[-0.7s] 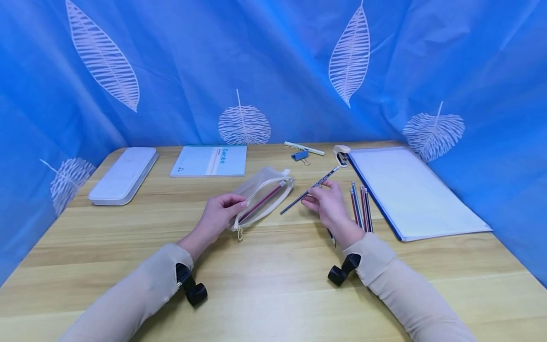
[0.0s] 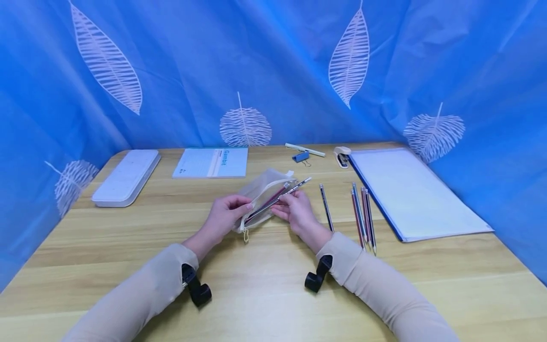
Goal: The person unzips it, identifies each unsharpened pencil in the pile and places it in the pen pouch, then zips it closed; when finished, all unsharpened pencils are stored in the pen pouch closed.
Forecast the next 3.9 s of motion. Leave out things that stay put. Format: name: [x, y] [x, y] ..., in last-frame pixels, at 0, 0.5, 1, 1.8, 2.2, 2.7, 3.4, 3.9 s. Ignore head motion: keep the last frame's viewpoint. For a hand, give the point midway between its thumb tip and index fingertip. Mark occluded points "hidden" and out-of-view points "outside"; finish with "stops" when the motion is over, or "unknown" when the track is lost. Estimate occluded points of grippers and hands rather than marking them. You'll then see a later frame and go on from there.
translucent zip pen pouch: [266, 197] [270, 197] [269, 195] [269, 193] [271, 189] stops
black striped unsharpened pencil: [279, 198] [273, 202] [273, 200] [267, 195] [269, 190] [269, 189] hidden hidden
left hand: [252, 205] [255, 205] [255, 204] [253, 196] [253, 189] [256, 190] [253, 210] [252, 211]
right hand: [280, 196] [269, 201] [265, 201] [267, 198] [258, 219] [254, 217] [251, 211] [256, 209]

